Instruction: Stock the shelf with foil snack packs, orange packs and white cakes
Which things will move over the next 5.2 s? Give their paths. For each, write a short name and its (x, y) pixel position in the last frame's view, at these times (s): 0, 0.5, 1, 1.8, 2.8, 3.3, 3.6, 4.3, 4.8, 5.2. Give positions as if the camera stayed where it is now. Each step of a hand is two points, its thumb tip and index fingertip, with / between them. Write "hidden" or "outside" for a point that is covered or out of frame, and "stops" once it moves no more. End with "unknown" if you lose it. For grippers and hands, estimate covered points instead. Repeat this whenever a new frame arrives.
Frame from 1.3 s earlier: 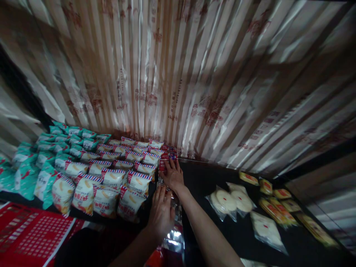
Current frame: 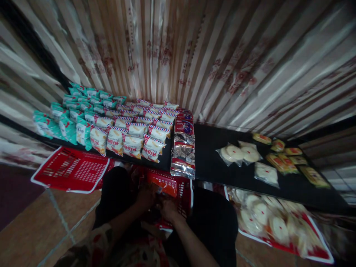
red and silver foil snack pack: hidden hidden (164, 198) (182, 182) (192, 150) (186, 149) (186, 149) (186, 146) stops
left hand: (152, 194)/(155, 191) (156, 210)/(163, 207) (162, 204)/(164, 200) (175, 188)/(173, 185) (185, 159)/(184, 146) (182, 161)/(178, 147) (181, 160)/(178, 148) (176, 167)/(177, 156) (156, 206)/(160, 204) (156, 217)/(159, 215)

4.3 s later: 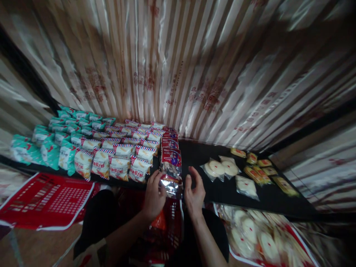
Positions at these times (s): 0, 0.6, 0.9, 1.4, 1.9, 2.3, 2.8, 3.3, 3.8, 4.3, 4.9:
red and silver foil snack pack: hidden hidden hidden hidden (148, 225) (149, 232) (166, 208) (188, 211) (199, 213) (191, 188) (177, 158)
left hand: (161, 186)/(162, 175) (144, 236)/(148, 233) (144, 250)/(148, 246) unknown
right hand: (188, 178)/(190, 169) (145, 233)/(140, 226) (143, 247)/(142, 250) (147, 249)/(145, 248) (152, 247)/(144, 236) (151, 238)/(146, 228) (170, 220)/(164, 216) (196, 218)/(191, 208) (206, 221)/(207, 206) (197, 191)/(199, 180) (181, 157)/(187, 151)

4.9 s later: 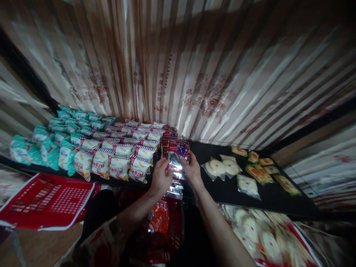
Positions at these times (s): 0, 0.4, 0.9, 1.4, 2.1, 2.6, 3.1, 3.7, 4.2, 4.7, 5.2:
red and silver foil snack pack: (177, 157) (172, 162) (171, 161) (170, 161) (171, 160) stops
red and silver foil snack pack: hidden hidden hidden hidden hidden hidden hidden hidden (177, 215) (186, 208) (189, 180)
left hand: (169, 170)/(170, 161) (165, 171)/(166, 164) (164, 176)/(164, 166) (163, 176)/(164, 167) (160, 184)/(162, 173) (150, 243)/(155, 238) unknown
right hand: (181, 156)/(187, 150) (178, 160)/(186, 152) (177, 163)/(181, 154) (175, 164)/(178, 157) (181, 171)/(180, 164) (151, 237)/(144, 233) (152, 258)/(145, 250) (153, 246)/(149, 241) (178, 215)/(173, 214) (192, 206)/(189, 199) (194, 180)/(199, 170)

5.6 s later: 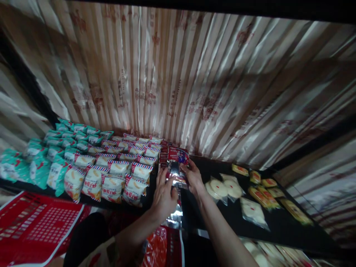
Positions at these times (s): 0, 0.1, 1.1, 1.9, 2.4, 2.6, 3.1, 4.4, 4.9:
red and silver foil snack pack: (177, 165) (177, 164) (169, 160) stops
left hand: (172, 190)/(176, 178) (171, 187)/(175, 176) (168, 178)/(169, 169) (168, 178)/(170, 170) (168, 179)/(170, 171) (166, 178)/(166, 169) (167, 180)/(161, 169) stops
right hand: (180, 163)/(184, 158) (179, 161)/(183, 156) (173, 156)/(175, 150) (171, 158)/(171, 152) (172, 158)/(173, 152) (180, 158)/(179, 156) (187, 169)/(178, 166) (187, 166)/(180, 163) unknown

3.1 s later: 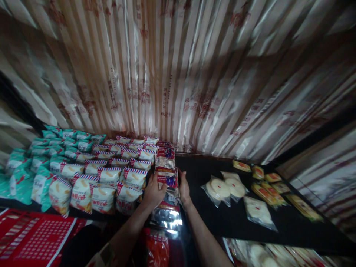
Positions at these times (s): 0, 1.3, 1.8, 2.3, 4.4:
left hand: (163, 184)/(157, 172) (161, 184)/(157, 173) (161, 185)/(158, 173) (161, 191)/(154, 178) outside

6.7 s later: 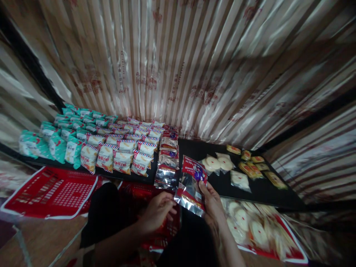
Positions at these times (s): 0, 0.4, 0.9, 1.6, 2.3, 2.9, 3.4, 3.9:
red and silver foil snack pack: (191, 185) (180, 164) (175, 161) (170, 157) stops
left hand: (177, 201)/(175, 201) (165, 185)/(167, 180) (160, 186)/(166, 179) (159, 185)/(162, 176) (158, 181)/(162, 174) (156, 174)/(159, 169) stops
right hand: (198, 182)/(198, 180) (187, 159)/(188, 158) unknown

